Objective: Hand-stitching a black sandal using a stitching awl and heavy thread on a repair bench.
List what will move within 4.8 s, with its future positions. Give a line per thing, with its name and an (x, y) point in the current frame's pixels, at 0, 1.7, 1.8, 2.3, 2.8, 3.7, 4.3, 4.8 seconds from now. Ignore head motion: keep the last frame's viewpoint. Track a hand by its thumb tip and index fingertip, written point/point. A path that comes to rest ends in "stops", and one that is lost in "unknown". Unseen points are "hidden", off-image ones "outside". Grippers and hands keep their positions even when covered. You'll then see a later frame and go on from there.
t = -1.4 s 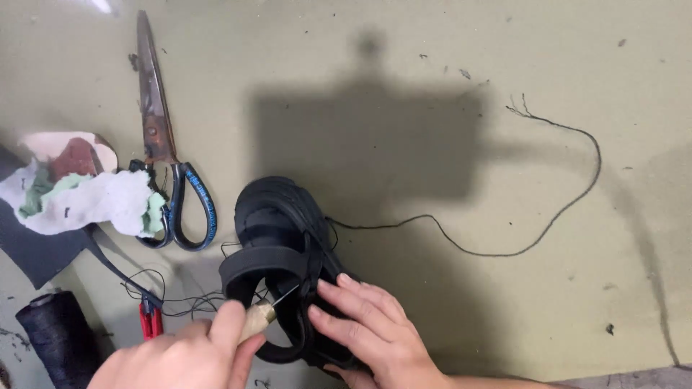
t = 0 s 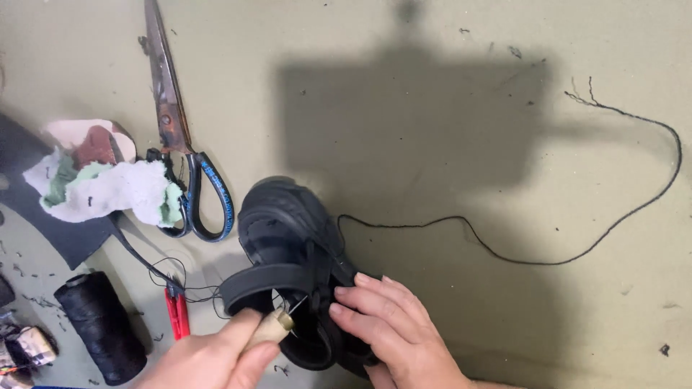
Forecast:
black sandal: (297, 272) (283, 294) (282, 293) (280, 291) (282, 288) (272, 308) (307, 265) (293, 273)
wooden-handled stitching awl: (275, 326) hidden (276, 342) (283, 341) (288, 331) (284, 324) (261, 295) (258, 293)
length of heavy black thread: (508, 259) (508, 259) (508, 259) (508, 259) (508, 259) (508, 259) (508, 259) (522, 247)
right hand: (372, 338)/(338, 311) (376, 340)/(315, 323) (376, 340)/(316, 322) (380, 340)/(317, 320) (372, 334)/(315, 323) (330, 383)/(307, 345) (325, 287)/(286, 197) (339, 278)/(332, 255)

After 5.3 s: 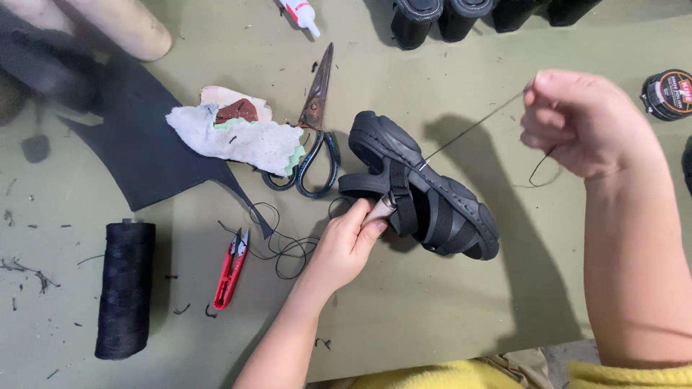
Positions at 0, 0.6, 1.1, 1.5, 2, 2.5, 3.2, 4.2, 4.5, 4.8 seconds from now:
black sandal: (422, 189) (421, 191) (423, 193) (423, 191) (422, 190) (421, 188) (419, 190) (385, 192) (383, 188) (390, 182)
length of heavy black thread: (481, 119) (473, 101) (444, 155) (441, 155) (437, 158) (437, 155) (439, 153) (417, 157) (292, 253) (292, 253)
left hand: (381, 222)/(364, 230) (381, 225)/(365, 230) (382, 228)/(379, 223) (383, 225)/(365, 231) (383, 225)/(366, 231) (382, 224)/(364, 230) (383, 224)/(365, 231) (376, 232)/(369, 232) (383, 220)/(384, 222) (395, 221)/(387, 232)
right hand: (539, 82)/(533, 104) outside/(541, 16) (443, 138)/(438, 131) (448, 162)/(461, 141) (444, 171)/(453, 151) (440, 165)/(446, 143) (450, 170)/(440, 172) (414, 214)/(418, 182) (415, 203)/(416, 182) (428, 184)/(428, 171)

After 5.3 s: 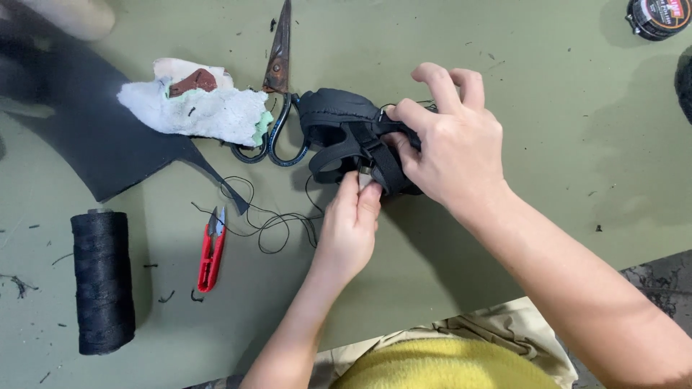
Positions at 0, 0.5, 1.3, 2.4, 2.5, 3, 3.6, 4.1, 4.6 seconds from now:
black sandal: (362, 140) (362, 142) (363, 138) (362, 137) (363, 137) (384, 122) (386, 130) stops
wooden-handled stitching awl: (365, 178) (366, 181) (368, 185) (367, 187) (370, 187) (378, 198) (368, 196) (373, 199) (374, 200)
left hand: (373, 187)/(371, 194) (377, 193)/(359, 178) (379, 196)/(368, 187) (377, 196)/(370, 178) (377, 197)/(384, 185) (379, 208)/(377, 173) (370, 202)/(372, 184) (374, 205)/(381, 190) (376, 208)/(385, 192)
right hand: (403, 130)/(398, 121) (398, 130)/(398, 120) (400, 126)/(400, 113) (397, 126)/(401, 113) (399, 123)/(403, 107) (419, 112)/(420, 96) (417, 122)/(419, 105) (412, 125)/(416, 111) (414, 126)/(417, 111)

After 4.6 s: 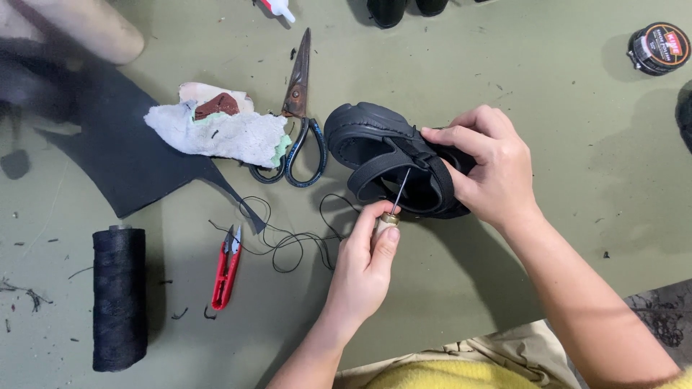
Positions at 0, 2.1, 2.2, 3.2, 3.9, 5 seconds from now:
black sandal: (398, 160) (423, 152) (420, 156) (379, 204) (368, 200) (388, 191)
wooden-handled stitching awl: (387, 221) hidden hidden (292, 190) (292, 185) (288, 177)
length of heavy black thread: (292, 240) (330, 224) (296, 257) (402, 134) (377, 177) (366, 145)
left hand: (390, 230)/(398, 214) outside/(136, 373) outside/(136, 373) (315, 197)/(317, 162) (314, 190)/(313, 159) (315, 187)/(312, 160)
right hand: (427, 153)/(429, 138) (458, 158)/(459, 131) (456, 164)/(457, 135) (401, 185)/(381, 164) (383, 193)/(407, 193) (407, 112)/(421, 146)

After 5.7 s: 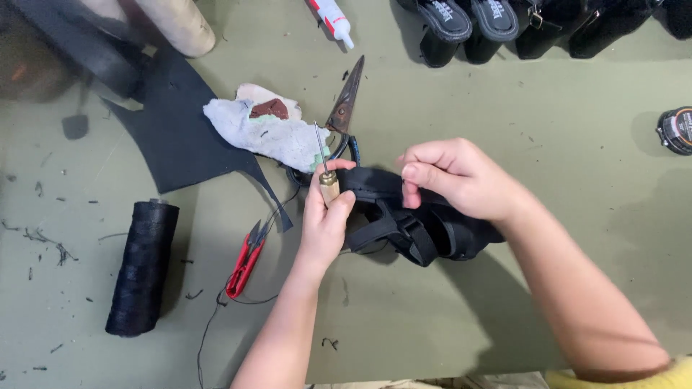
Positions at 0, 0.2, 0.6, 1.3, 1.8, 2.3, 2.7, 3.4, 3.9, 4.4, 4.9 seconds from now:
black sandal: (416, 216) (414, 215) (420, 215) (424, 218) (423, 215) (425, 209) (423, 183) (439, 171) (437, 171) (454, 163) (456, 169)
wooden-handled stitching awl: (330, 185) (331, 187) (331, 187) (331, 186) (330, 184) (330, 181) (326, 183) (391, 331) (407, 320) (388, 292) (368, 280)
length of heavy black thread: (409, 182) (438, 165) (462, 161) (396, 178) (541, 231) (631, 264) (631, 264) (401, 301) (449, 272) (447, 266) (417, 270)
left hand: (349, 194)/(351, 168) (355, 199)/(354, 172) (353, 204)/(353, 177) (350, 197)/(351, 172) (348, 194)/(352, 169) (350, 188)/(353, 161) (347, 182)/(328, 147) (409, 318)/(415, 321) (409, 311)/(422, 312) (411, 286)/(411, 299) (392, 283)/(396, 294)
right hand: (402, 169)/(408, 201) (430, 141)/(430, 176) (477, 112)/(469, 145) (434, 122)/(427, 126) unknown

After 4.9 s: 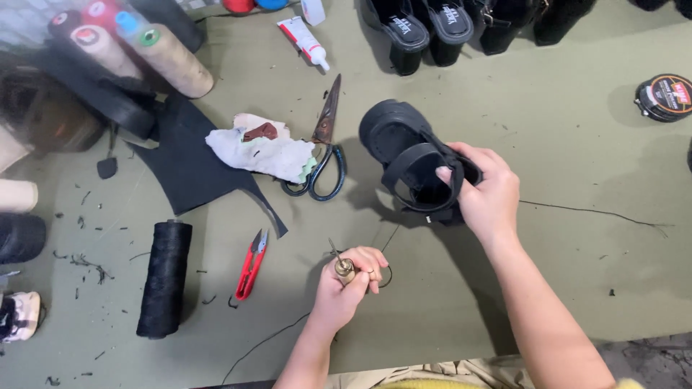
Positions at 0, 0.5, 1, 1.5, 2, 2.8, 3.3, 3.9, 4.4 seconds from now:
black sandal: (417, 162) (413, 163) (385, 212) (380, 220) (391, 222) (397, 220) (403, 210) (396, 200) (404, 217)
wooden-handled stitching awl: (345, 269) (344, 273) (260, 230) (311, 202) (312, 199) (311, 200) (312, 197) (306, 195) (317, 194)
length of heavy black thread: (384, 255) (383, 254) (557, 210) (557, 210) (557, 210) (445, 198) (511, 196) (557, 195) (557, 195)
left hand: (368, 271)/(369, 279) (364, 277)/(364, 284) (280, 228)/(266, 199) (347, 210)/(328, 174) (348, 211)/(333, 178) (346, 211)/(331, 182) (344, 204)/(326, 180) (335, 192)/(320, 181) (342, 191)/(331, 192)
right hand: (442, 170)/(447, 149) (436, 173)/(445, 151) (418, 222)/(416, 195) (405, 238)/(407, 202) (412, 200)/(401, 198) (471, 181)/(472, 153) unknown

